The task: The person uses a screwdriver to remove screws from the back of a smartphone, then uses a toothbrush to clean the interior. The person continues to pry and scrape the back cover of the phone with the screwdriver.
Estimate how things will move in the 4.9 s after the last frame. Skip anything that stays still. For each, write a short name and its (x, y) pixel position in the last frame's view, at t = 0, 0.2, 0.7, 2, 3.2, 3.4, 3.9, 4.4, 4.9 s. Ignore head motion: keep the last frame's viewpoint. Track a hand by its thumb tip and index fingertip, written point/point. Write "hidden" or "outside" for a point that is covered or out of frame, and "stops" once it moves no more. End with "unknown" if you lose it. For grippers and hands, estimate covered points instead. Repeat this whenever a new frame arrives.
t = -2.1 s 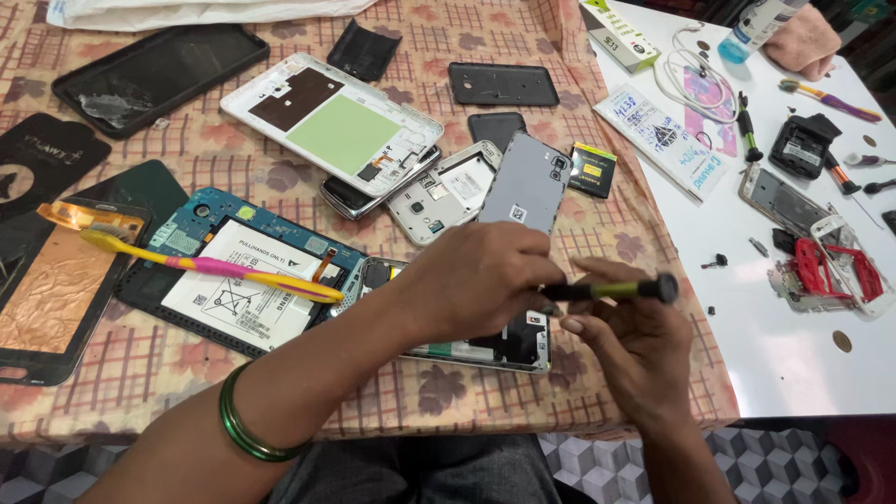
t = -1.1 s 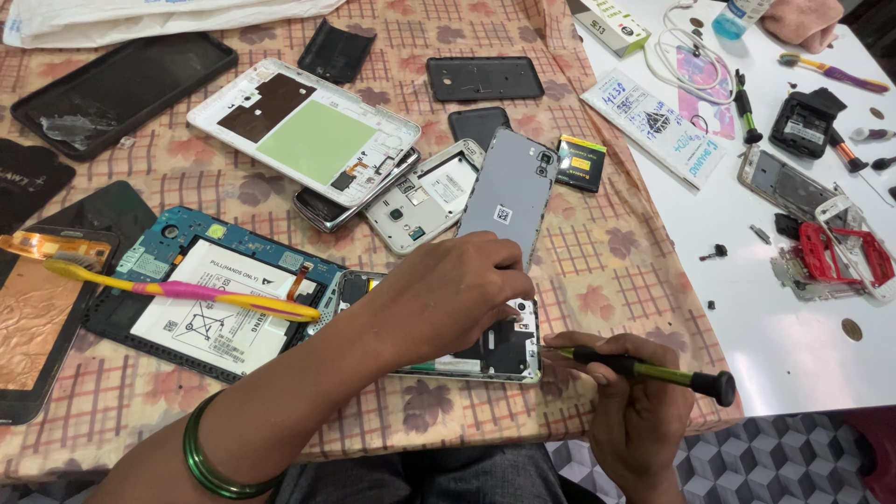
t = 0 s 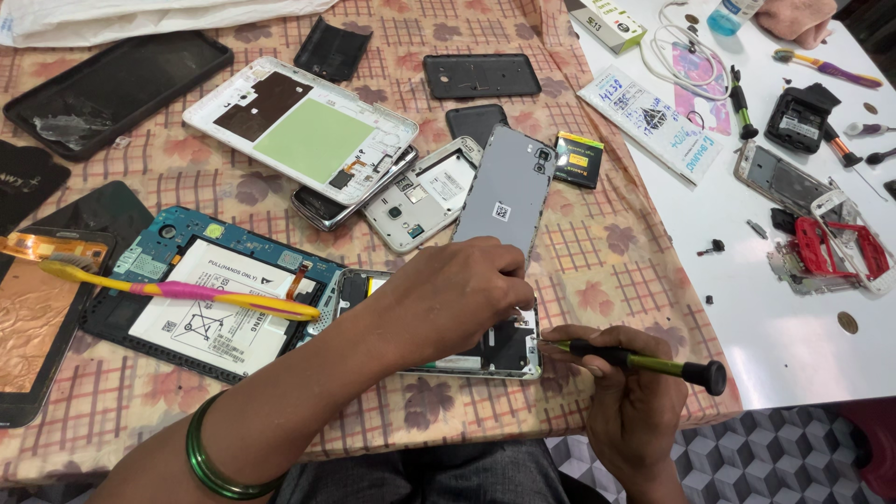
black and green screwdriver: (633, 361) (633, 361) (625, 360) (586, 320) (597, 320) (588, 310) (585, 306) (595, 326) (592, 336)
left hand: (491, 306)/(511, 308) (488, 306)/(510, 307) (498, 314)/(512, 321) (582, 334)/(578, 304) (579, 341)/(605, 312) (569, 329)/(601, 307) (573, 330)/(602, 307) (577, 341)/(587, 315) (584, 355)/(599, 331)
right hand: (589, 347)/(595, 336) (590, 345)/(596, 335) (582, 349)/(592, 335) (548, 331)/(570, 314) (565, 341)/(566, 323) (551, 343)/(558, 320) (548, 341)/(553, 326) (553, 342)/(564, 327) (562, 350)/(569, 328)

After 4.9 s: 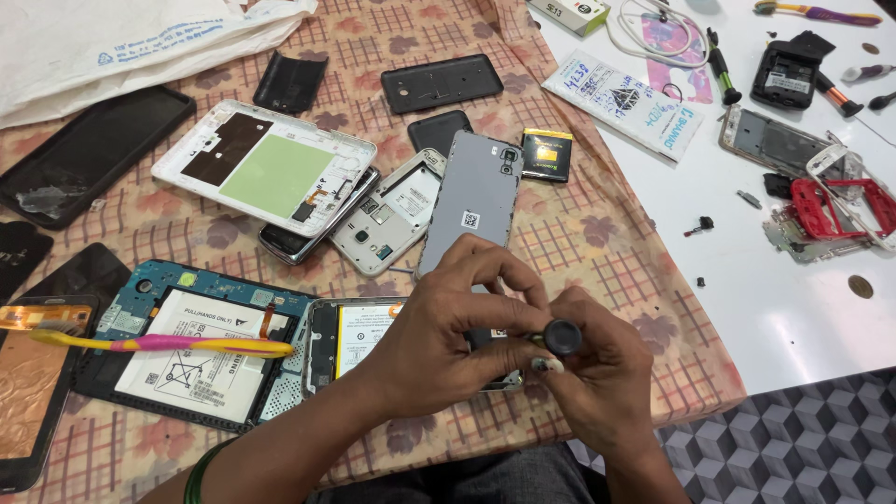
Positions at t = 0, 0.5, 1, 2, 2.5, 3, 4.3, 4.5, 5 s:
black and green screwdriver: (552, 337) (543, 301) (544, 310) (549, 322) (561, 321) (624, 335) (517, 278) stops
left hand: (539, 359)/(548, 334) (527, 323)/(540, 299) (521, 324)/(549, 301) (541, 353)/(548, 318) (523, 330)/(562, 302) (440, 208)/(441, 195) (437, 245)/(449, 216) stops
right hand: (532, 353)/(533, 331) (535, 335)/(532, 317) (522, 334)/(532, 335) (529, 343)/(529, 328) (540, 337)/(527, 308) (586, 315)/(599, 298) (521, 305)/(502, 248) stops

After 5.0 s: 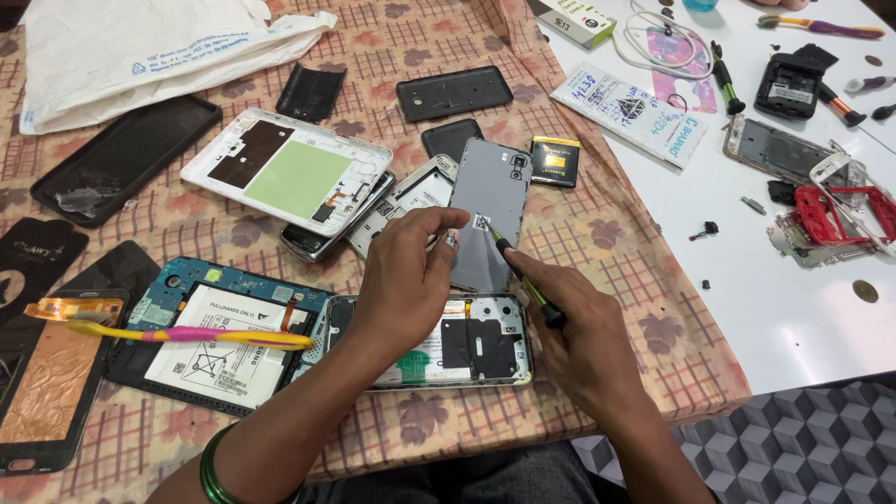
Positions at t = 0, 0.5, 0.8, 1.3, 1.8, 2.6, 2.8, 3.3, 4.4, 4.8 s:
black and green screwdriver: (524, 279) (522, 276) (524, 278) (563, 266) (548, 265) (522, 280) stops
left hand: (450, 242)/(460, 219) (450, 243)/(465, 209) (448, 264)/(457, 189) (459, 278)/(459, 191) (465, 282)/(470, 193) (458, 280)/(460, 192) (461, 282)/(461, 192) (461, 279)/(466, 199) (460, 286)/(472, 215) (459, 285)/(471, 216)
right hand: (525, 306)/(510, 248) (518, 301)/(506, 249) (529, 307)/(512, 247) (548, 282)/(533, 249) (570, 319)/(536, 270) (488, 207)/(481, 200) (490, 210)/(482, 204) (516, 272)/(519, 271) (525, 390)/(518, 370) (537, 386)/(520, 363)

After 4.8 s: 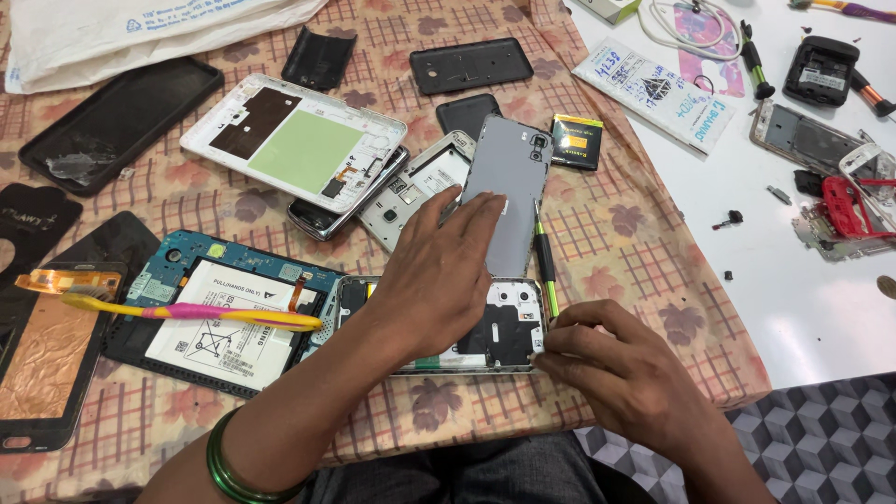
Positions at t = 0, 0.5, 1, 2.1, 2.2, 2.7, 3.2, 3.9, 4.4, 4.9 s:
right hand: (557, 378)/(541, 354) (558, 374)/(546, 361) (552, 392)/(546, 366) (567, 379)/(545, 352) (563, 379)/(544, 353) (565, 372)/(550, 349) (548, 366)/(540, 354) (560, 369)/(550, 351) (560, 366)/(556, 352) (538, 369)/(544, 359)

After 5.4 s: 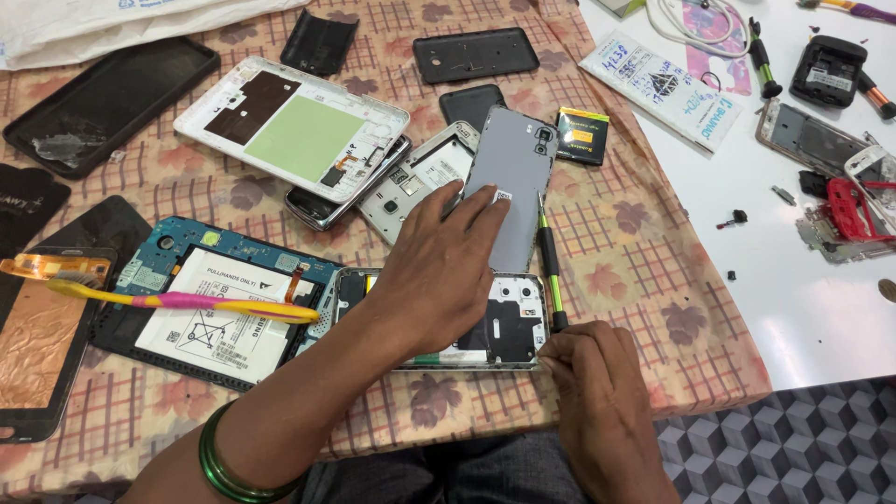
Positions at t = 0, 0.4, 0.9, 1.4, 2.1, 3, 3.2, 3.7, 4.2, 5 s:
black and green screwdriver: (550, 263) (550, 263) (550, 263) (550, 263) (547, 265) (615, 311) (625, 344) (678, 356) (634, 351) (629, 335)
left hand: (479, 270)/(494, 199) (480, 269)/(495, 199) (477, 266)/(492, 200) (479, 267)/(494, 199) (481, 271)/(494, 203) (532, 260)/(538, 261) (552, 288)/(559, 289) (542, 281)/(540, 265) (537, 279)/(534, 263) (590, 356)/(586, 312)
right hand: (551, 364)/(553, 347) (552, 363)/(552, 347) (556, 374)/(547, 353) (558, 382)/(544, 357) (562, 342)/(560, 301) (683, 346)/(685, 333) (615, 354)/(635, 324) (601, 352)/(608, 334) (576, 357)/(575, 339) (569, 356)/(575, 334)

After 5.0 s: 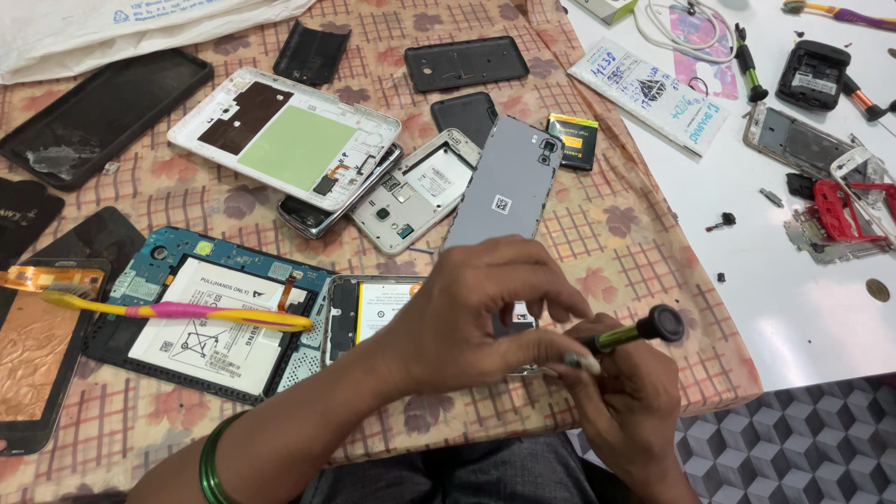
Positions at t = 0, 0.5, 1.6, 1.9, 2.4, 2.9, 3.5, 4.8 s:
black and green screwdriver: (620, 337) (588, 331) (608, 350) (613, 351) (609, 362) (603, 369) (596, 353) (615, 354)
left hand: (579, 360)/(575, 316) (581, 366)/(571, 334) (580, 388)/(597, 344) (574, 359)/(603, 341) (576, 384)/(606, 350) (578, 394)/(594, 356) (574, 381)/(586, 348) (563, 369)/(608, 343)
right hand: (561, 359)/(567, 337) (532, 382)/(556, 338) (573, 370)/(570, 350) (558, 385)/(557, 342) (551, 377)/(562, 351) (561, 373)/(567, 346) (565, 365)/(571, 358) (555, 369)/(566, 338)

